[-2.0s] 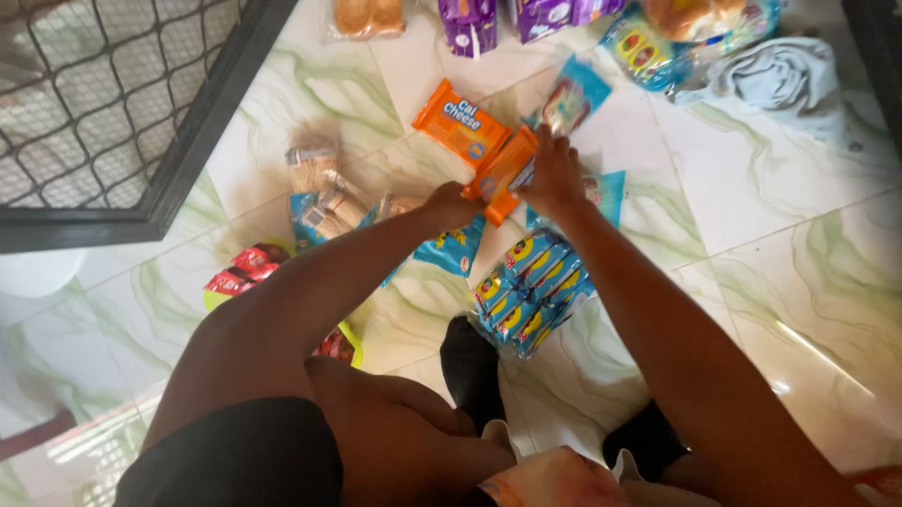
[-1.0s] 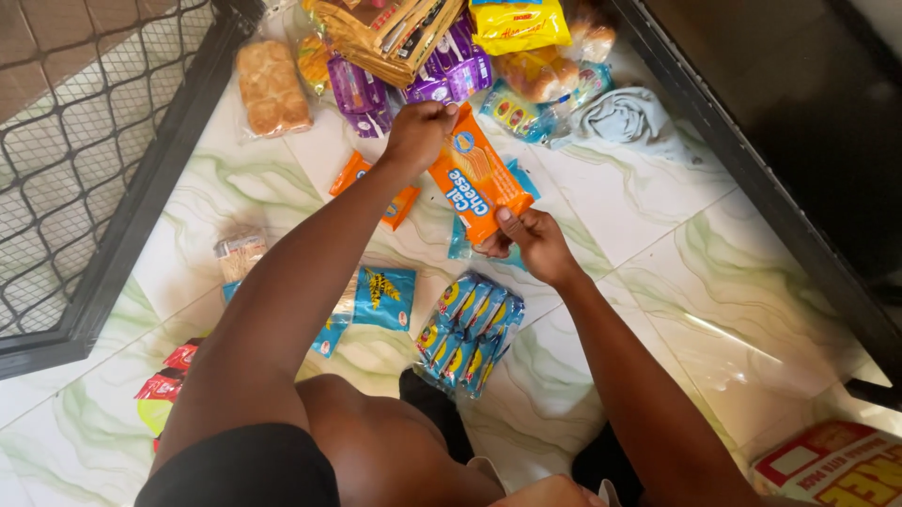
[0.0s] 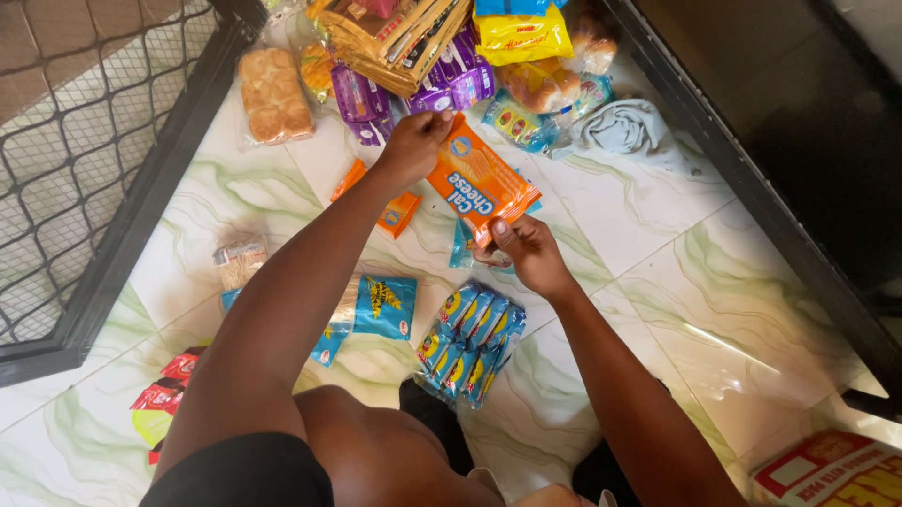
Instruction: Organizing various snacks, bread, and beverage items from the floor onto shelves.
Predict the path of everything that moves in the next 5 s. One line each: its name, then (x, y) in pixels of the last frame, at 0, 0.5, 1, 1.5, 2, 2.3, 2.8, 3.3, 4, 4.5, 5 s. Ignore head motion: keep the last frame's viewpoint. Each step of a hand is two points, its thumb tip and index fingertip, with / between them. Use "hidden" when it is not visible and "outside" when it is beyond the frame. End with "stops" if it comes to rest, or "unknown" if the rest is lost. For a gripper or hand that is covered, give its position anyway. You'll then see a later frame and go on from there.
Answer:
orange Cal Cheese wafer pack: (479, 179) (488, 178) (487, 172) (473, 194) (495, 182) (616, 95) hidden hidden outside hidden hidden
left hand: (452, 113)/(445, 140) (457, 122)/(465, 125) (443, 104)/(462, 125) (461, 130)/(461, 139) (458, 119)/(470, 127) (565, 131)/(555, 27) unknown
right hand: (499, 223)/(484, 241) (483, 228)/(473, 244) (495, 221)/(480, 246) (505, 216)/(486, 246) (527, 209)/(509, 219) (693, 126)/(649, 148) unknown

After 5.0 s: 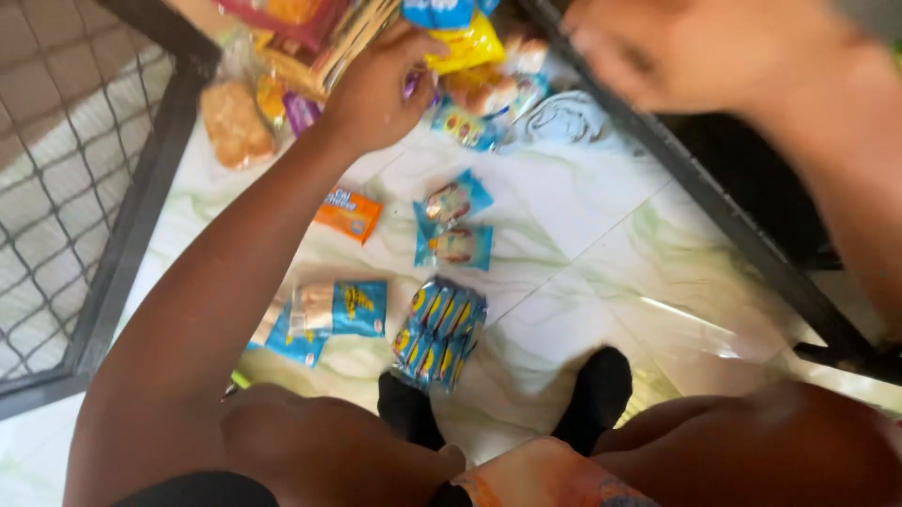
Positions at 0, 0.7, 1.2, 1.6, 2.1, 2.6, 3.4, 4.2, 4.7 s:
orange Cal Cheese wafer pack: (345, 213) (373, 218) (399, 213) (404, 210) (410, 219) (417, 216) (401, 235) (409, 210) (460, 182)
left hand: (433, 84)/(446, 57) (363, 209)/(360, 195) (370, 215)/(353, 188) (378, 182)/(382, 177) (393, 178)/(399, 174) (398, 163)/(400, 163) (412, 172)/(404, 182) (397, 145)/(403, 157) (427, 152)/(434, 156)
right hand: (552, 90)/(566, 82) (433, 277)/(434, 272) (421, 243)/(426, 237) (418, 255)/(417, 254) (434, 253)/(426, 271) (441, 251)/(428, 270) (429, 257)/(430, 267) (451, 211)/(442, 237) (495, 187)/(487, 186)

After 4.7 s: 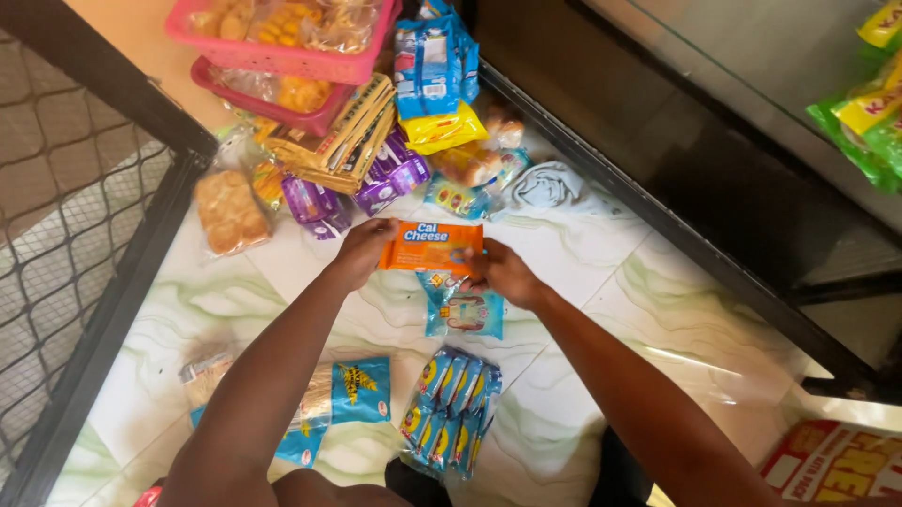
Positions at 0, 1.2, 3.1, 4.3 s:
orange Cal Cheese wafer pack: (434, 246) outside hidden hidden
light blue snack cake packet: (465, 313) (465, 313) (465, 313) (415, 256)
left hand: (399, 222)/(405, 225) outside (431, 181)/(435, 176) (406, 218)/(398, 229)
right hand: (468, 248)/(459, 248) outside unknown

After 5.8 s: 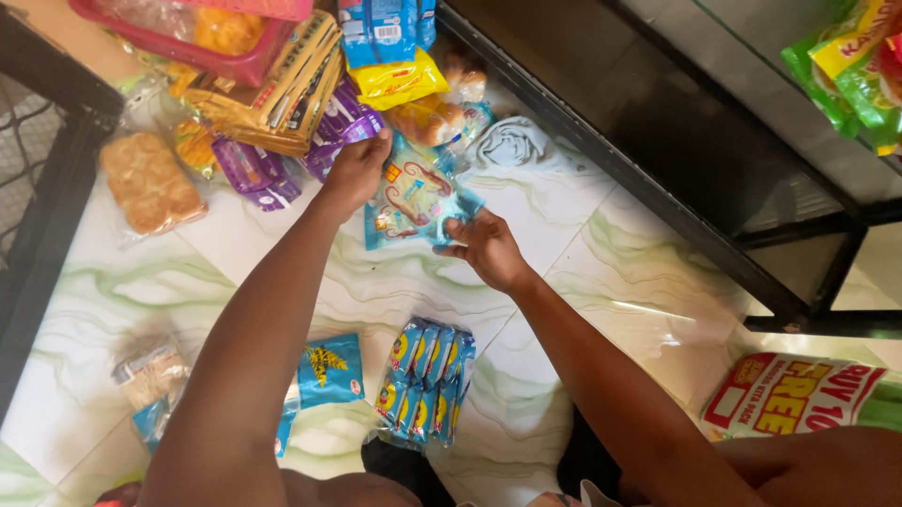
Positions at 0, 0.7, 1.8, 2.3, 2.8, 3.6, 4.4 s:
light blue snack cake packet: (420, 190) (420, 187) (422, 185) (468, 176) (556, 180) (648, 214) (845, 206)
left hand: (392, 134)/(394, 158) (381, 133)/(378, 167) (378, 148)/(377, 182) (421, 125)/(421, 158) (509, 161)/(512, 178) (569, 204)/(574, 227) (796, 198)/(787, 184)
right hand: (455, 214)/(446, 220) (481, 181)/(446, 191) (474, 181)/(461, 194) (509, 162)/(513, 186) (601, 166)/(590, 174) (691, 226)/(668, 234) (852, 251)/(855, 246)

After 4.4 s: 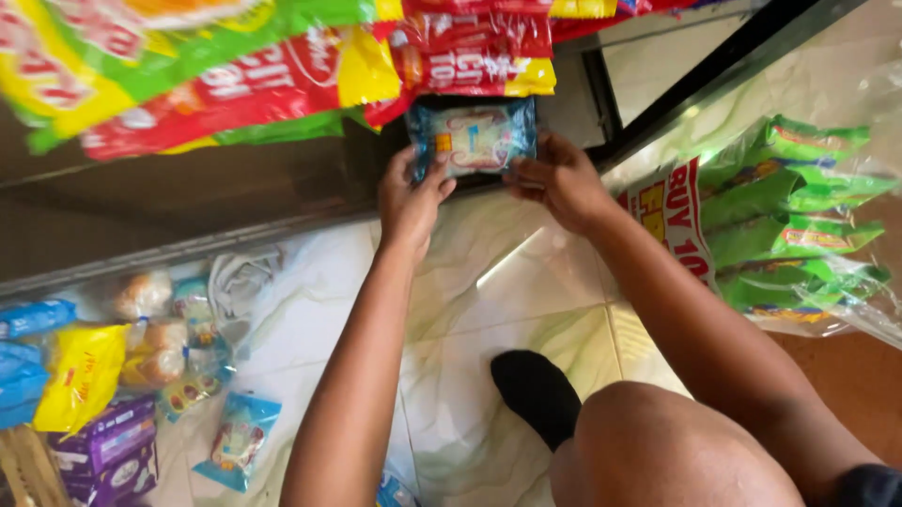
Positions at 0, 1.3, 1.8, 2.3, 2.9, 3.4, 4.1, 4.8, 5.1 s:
light blue snack cake packet: (474, 138) hidden hidden hidden hidden hidden hidden (522, 32) (522, 32)
light blue snack cake packet: (238, 439) (238, 439) (238, 439) (238, 439) (238, 439) (235, 409) (334, 409) outside outside
left hand: (441, 161)/(428, 148) (490, 103)/(487, 106) (497, 132)/(487, 108) (405, 216)/(404, 192) (265, 419)/(258, 407) (245, 453)/(206, 443) (280, 459)/(275, 422) unknown
right hand: (518, 162)/(519, 149) (533, 99)/(537, 95) unknown

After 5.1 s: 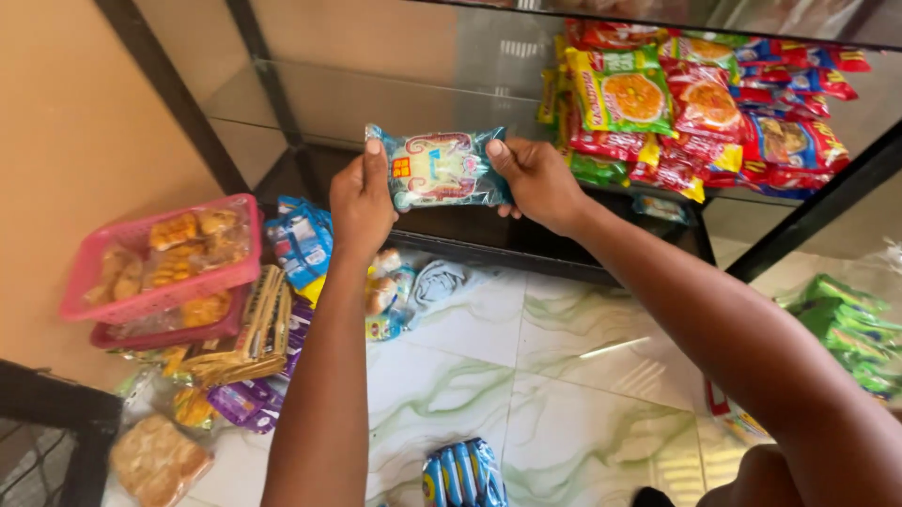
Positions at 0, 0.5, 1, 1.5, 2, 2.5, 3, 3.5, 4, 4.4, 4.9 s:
light blue snack cake packet: (441, 169) (380, 180) (375, 191) (375, 196) (397, 139) (415, 119) (432, 206) (457, 193) (457, 183) stops
left hand: (376, 140)/(400, 174) (327, 164)/(356, 187) (331, 177)/(343, 199) (321, 199)/(333, 213) (354, 164)/(345, 151) (373, 129)/(365, 116) (407, 218)/(395, 210) (435, 211)/(429, 202) (453, 205)/(440, 188) (453, 206)/(433, 189) (403, 268)/(404, 257)
right hand: (489, 141)/(483, 171) (423, 143)/(425, 173) (428, 188)/(430, 198) (424, 189)/(427, 202) (436, 152)/(432, 147) (444, 150)/(445, 128) (460, 227)/(461, 218) (486, 207)/(486, 205) (479, 215)/(486, 200) stops

